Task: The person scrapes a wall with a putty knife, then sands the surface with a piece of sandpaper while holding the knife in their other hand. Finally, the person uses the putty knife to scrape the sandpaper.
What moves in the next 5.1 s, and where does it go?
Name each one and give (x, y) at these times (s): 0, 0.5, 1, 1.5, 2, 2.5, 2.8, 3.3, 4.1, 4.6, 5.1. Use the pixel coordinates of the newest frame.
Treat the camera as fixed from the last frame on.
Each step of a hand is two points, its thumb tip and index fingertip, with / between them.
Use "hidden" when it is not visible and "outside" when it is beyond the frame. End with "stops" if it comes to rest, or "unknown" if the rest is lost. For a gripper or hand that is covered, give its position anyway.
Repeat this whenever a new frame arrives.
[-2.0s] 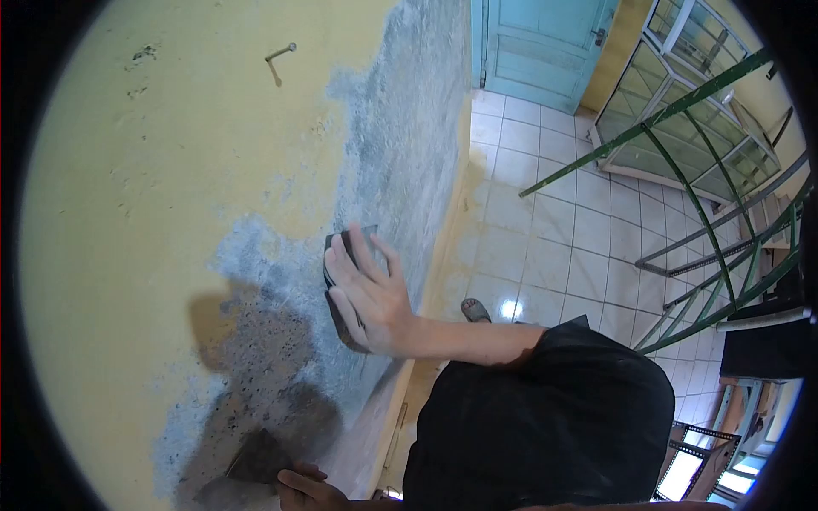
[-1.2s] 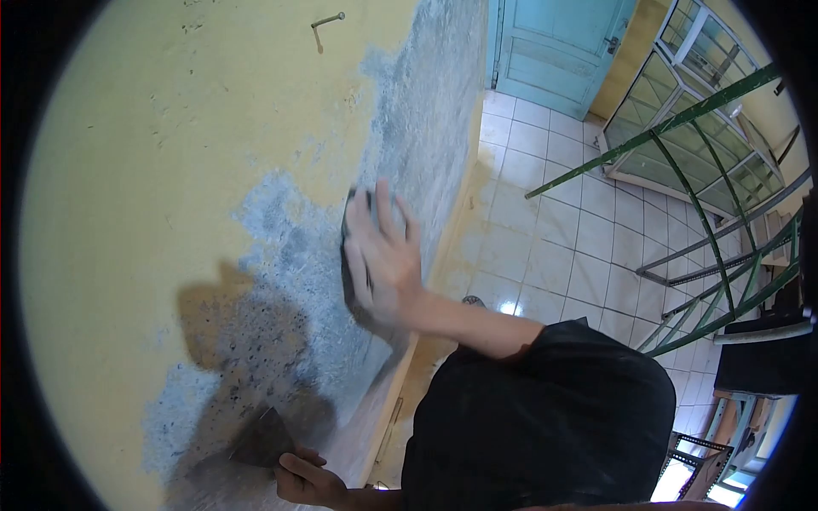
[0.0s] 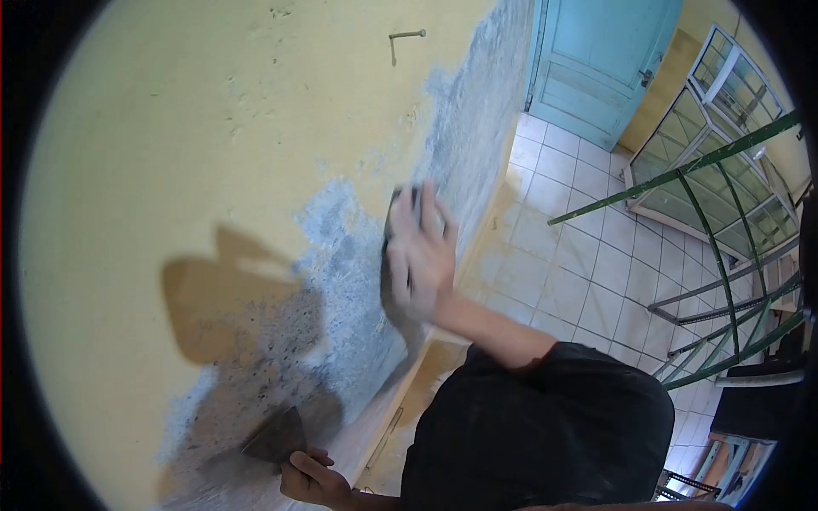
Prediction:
metal putty knife: (280, 438) (289, 437) (295, 437) (293, 436) (286, 439) (290, 438) (287, 439) (288, 436) (295, 434) stops
dark sandpaper sheet: (408, 217) (427, 144) (419, 159) (403, 232) (412, 197) (442, 126) (412, 205) (436, 130) (425, 142) (436, 117) (415, 181)
right hand: (395, 239)/(402, 199) (412, 166)/(427, 121) (408, 184)/(419, 140) (389, 261)/(391, 216) (404, 216)/(411, 173) (426, 151)/(440, 111) (403, 226)/(409, 181) (422, 154)/(433, 111) (417, 164)/(427, 121) (426, 136)/(438, 97) (407, 203)/(415, 158)

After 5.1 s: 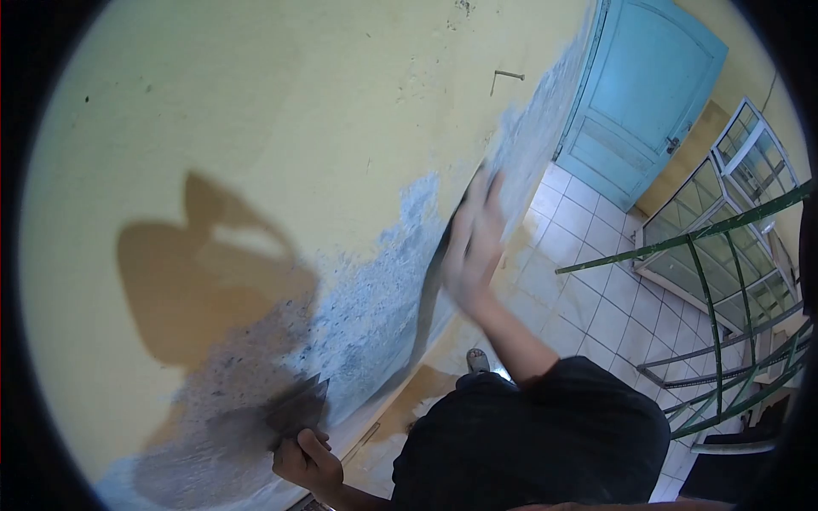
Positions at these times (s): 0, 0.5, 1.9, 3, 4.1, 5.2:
metal putty knife: (300, 413) (302, 412) (283, 415) stops
dark sandpaper sheet: (476, 195) (454, 241) (507, 150) (497, 169) (464, 236) (503, 159)
right hand: (465, 212)/(479, 176) (448, 247)/(456, 208) (489, 161)/(509, 132) (475, 187)/(492, 154) (445, 254)/(456, 218) (485, 177)/(504, 145)

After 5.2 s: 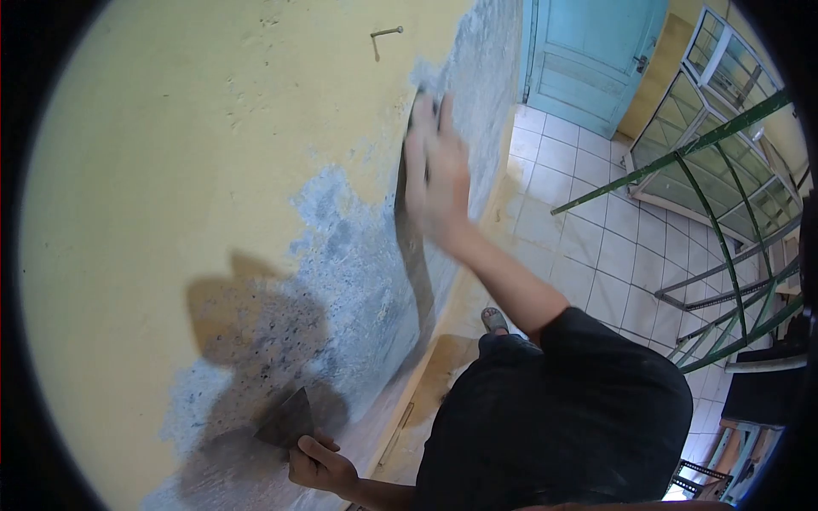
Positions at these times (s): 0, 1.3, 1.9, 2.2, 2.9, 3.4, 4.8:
metal putty knife: (290, 423) (292, 422) (289, 422) (287, 423) (288, 424) (282, 420) (425, 268)
dark sandpaper sheet: (426, 123) (411, 176) (422, 139) (409, 206) (417, 145) (476, 119) (501, 258)
left hand: (293, 438)/(323, 443) (295, 435)/(323, 437) (294, 435)/(322, 440) (295, 433)/(322, 436) (294, 436)/(320, 434) (294, 437)/(322, 435) (458, 272)/(455, 280)
right hand: (410, 147)/(423, 108) (398, 204)/(405, 162) (408, 158)/(413, 119) (400, 218)/(402, 177) (405, 171)/(412, 130) (489, 102)/(469, 93) (498, 257)/(473, 262)

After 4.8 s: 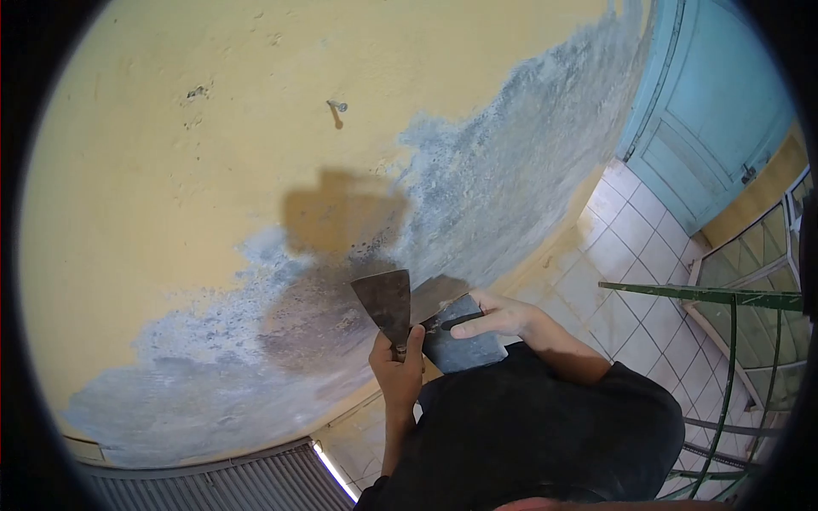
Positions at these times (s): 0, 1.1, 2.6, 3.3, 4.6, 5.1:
metal putty knife: (390, 309) (361, 323) (374, 367) (298, 380) stops
dark sandpaper sheet: (461, 336) (424, 355) (486, 236) (436, 175) (381, 242) (397, 231)
left hand: (417, 327)/(413, 332) (392, 348)/(380, 344) (373, 375)/(370, 368) (292, 402)/(303, 384) (299, 402)/(302, 394) (300, 401)/(304, 390)
right hand: (456, 335)/(437, 325) (425, 360)/(406, 339) (481, 238)/(488, 213) (385, 213)/(422, 167) (358, 264)/(373, 224) (363, 259)/(377, 220)

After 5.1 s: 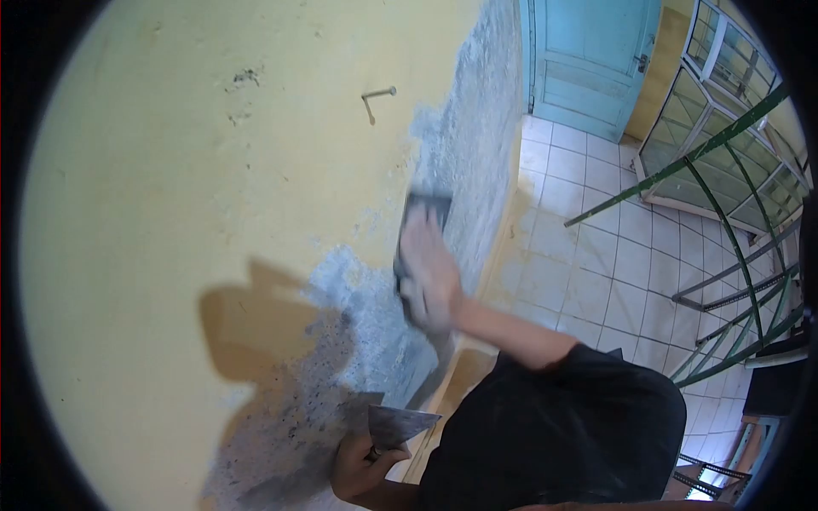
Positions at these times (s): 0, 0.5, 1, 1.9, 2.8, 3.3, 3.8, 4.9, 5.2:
dark sandpaper sheet: (424, 226) (438, 147) (444, 127) (437, 165) (423, 237) (424, 216) (439, 140) (419, 247) (426, 233)
right hand: (401, 271)/(404, 223) (418, 198)/(422, 147) (423, 179)/(433, 129) (411, 212)/(426, 158) (402, 286)/(403, 241) (401, 254)/(405, 207) (416, 180)/(429, 128) (399, 297)/(398, 255) (403, 275)/(408, 231)

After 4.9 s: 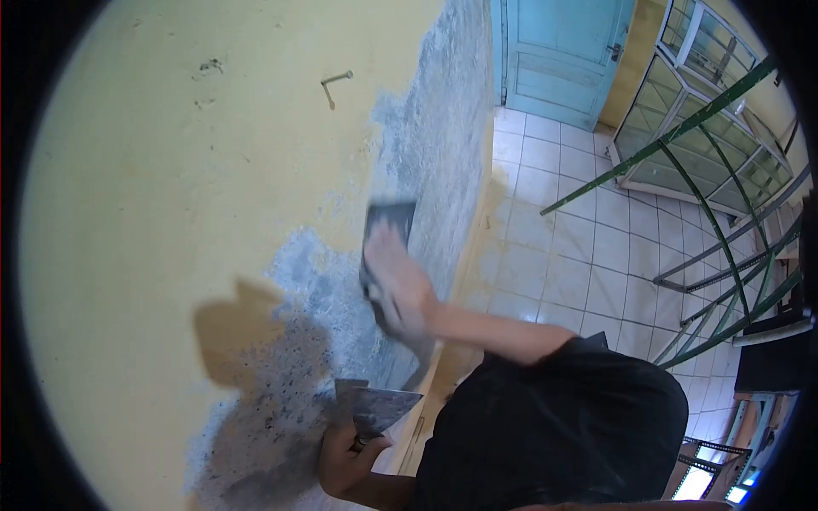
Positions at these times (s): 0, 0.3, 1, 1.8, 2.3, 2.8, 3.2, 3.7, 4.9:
metal putty knife: (377, 413) (376, 411) (375, 408) (373, 409) (373, 406) (386, 374) (453, 280) (438, 283) (496, 119)
dark sandpaper sheet: (387, 233) (393, 218) (410, 116) (414, 134) (401, 200) (470, 164) (490, 285) (482, 281) (484, 248)
left hand: (392, 441)/(376, 434) (388, 441)/(375, 434) (389, 439)/(375, 433) (391, 439)/(380, 433) (390, 437)/(380, 432) (403, 405)/(397, 405) (475, 297)/(456, 294) (460, 298)/(451, 296) (492, 250)/(475, 254)
right hand: (370, 284)/(366, 240) (373, 261)/(374, 215) (386, 150)/(398, 101) (385, 164)/(400, 115) (374, 247)/(380, 200) (496, 148)/(475, 150) (482, 234)/(467, 253) (464, 253)/(444, 246) (494, 106)/(486, 120)

